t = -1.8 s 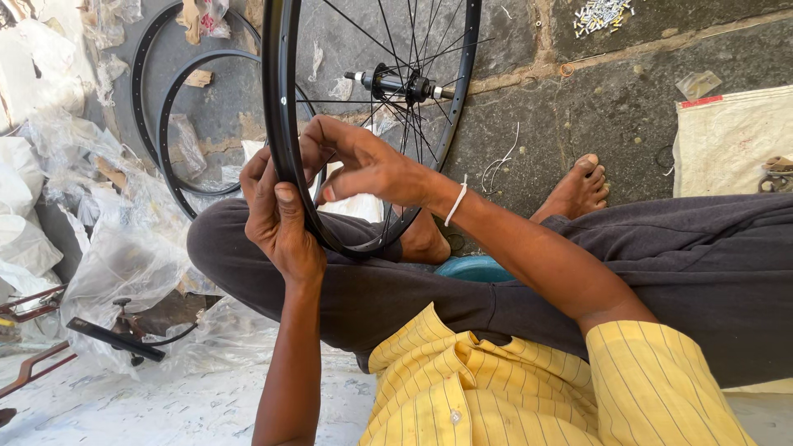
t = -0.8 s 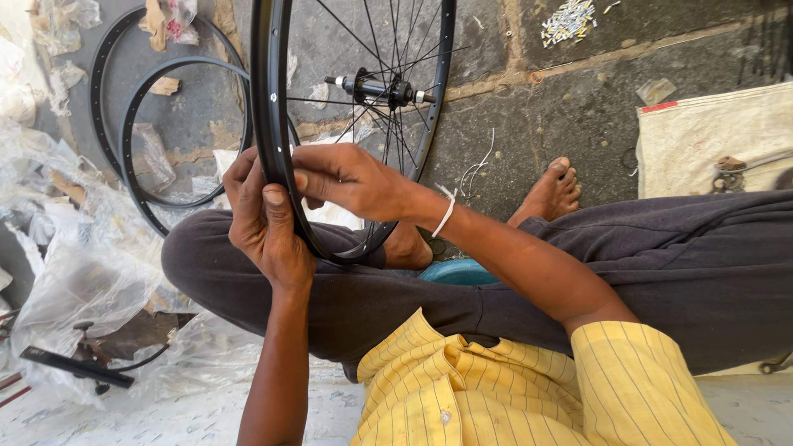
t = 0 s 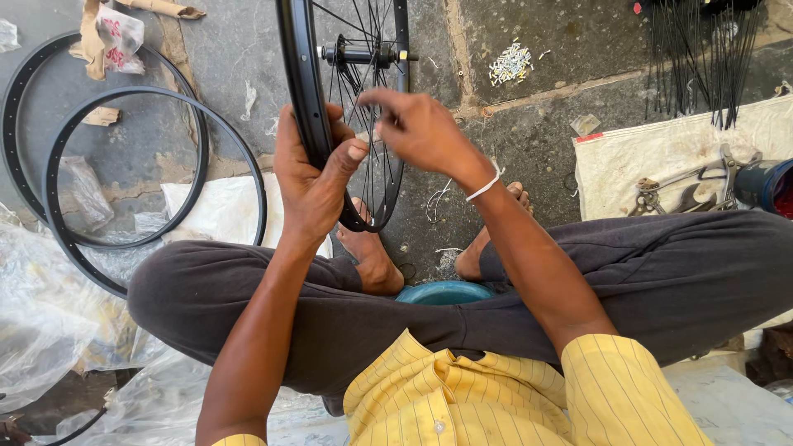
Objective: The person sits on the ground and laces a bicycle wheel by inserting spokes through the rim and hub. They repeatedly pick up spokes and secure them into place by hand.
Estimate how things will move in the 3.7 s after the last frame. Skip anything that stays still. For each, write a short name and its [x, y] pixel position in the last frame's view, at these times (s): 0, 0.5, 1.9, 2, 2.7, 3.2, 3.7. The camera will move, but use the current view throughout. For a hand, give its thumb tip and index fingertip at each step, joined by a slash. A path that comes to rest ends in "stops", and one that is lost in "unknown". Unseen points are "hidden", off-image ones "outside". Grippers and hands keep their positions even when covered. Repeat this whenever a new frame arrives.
black spoked bicycle wheel: [353, 56] [353, 50] [322, 72] [319, 75] [356, 100] [384, 93] [392, 90]
left hand: [361, 144]/[332, 112] [384, 137]/[345, 106] [408, 125]/[375, 118] [408, 125]/[376, 118] [328, 124]/[325, 86] [303, 140]/[302, 104] [311, 142]/[310, 103]
right hand: [375, 136]/[364, 126] [446, 43]/[443, 23] [370, 122]/[325, 73] [377, 122]/[331, 75] [357, 124]/[332, 127] [322, 156]/[303, 158] [333, 148]/[308, 148]

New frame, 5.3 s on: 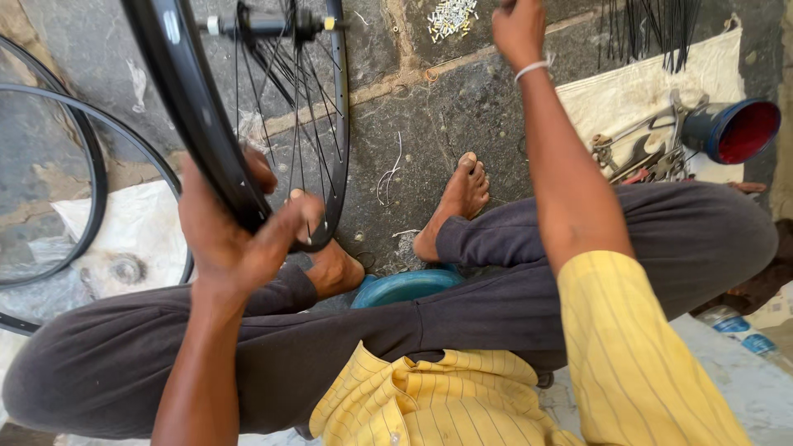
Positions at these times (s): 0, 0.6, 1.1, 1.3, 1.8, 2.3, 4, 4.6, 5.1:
black spoked bicycle wheel: [254, 37] outside [231, 69] [230, 83] [212, 96] [249, 105] [256, 117] [236, 26] [167, 60]
small silver spoke nipple: hidden hidden [309, 70] [291, 145] hidden hidden hidden hidden hidden
left hand: [316, 205]/[251, 163] [346, 148]/[299, 112] [351, 145]/[302, 115] [346, 148]/[303, 117] [348, 151]/[303, 113] [193, 219]/[172, 185] [147, 114]/outside outside [120, 3]/outside
right hand: [494, 9]/outside [486, 15]/[494, 3] [311, 48]/[304, 36] [298, 140]/[270, 104] [292, 127]/[264, 72] [235, 209]/[191, 183] [241, 201]/[210, 166] [600, 48]/[583, 58] outside

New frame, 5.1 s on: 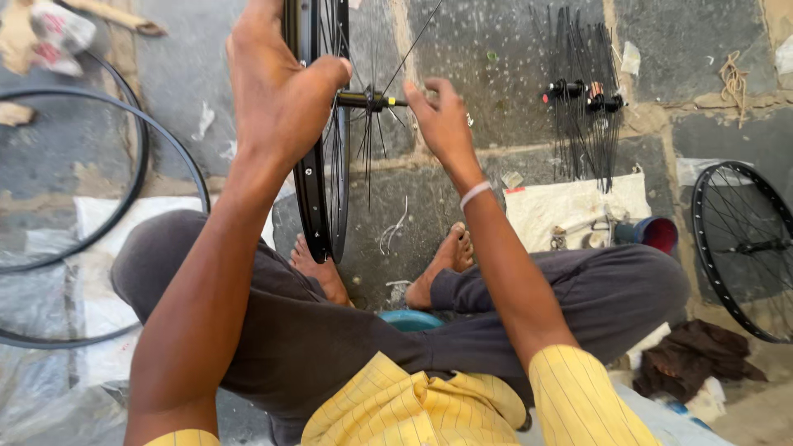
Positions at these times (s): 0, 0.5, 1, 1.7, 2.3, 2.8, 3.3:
black spoked bicycle wheel: [335, 99] [322, 106] [325, 102] [322, 117] [341, 103] [354, 108] [358, 109]
left hand: [328, 67]/[314, 15] [343, 61]/[323, 7] [350, 68]/[327, 17] [359, 63]/[330, 38] [351, 86]/[322, 62] [359, 95]/[332, 65] [360, 96]/[327, 70]
right hand: [411, 92]/[427, 87] [389, 63]/[392, 61] [415, 81]/[430, 80] [361, 186]/[356, 173] [404, 201]/[374, 179] [372, 154]/[362, 147] [400, 160]/[406, 149]

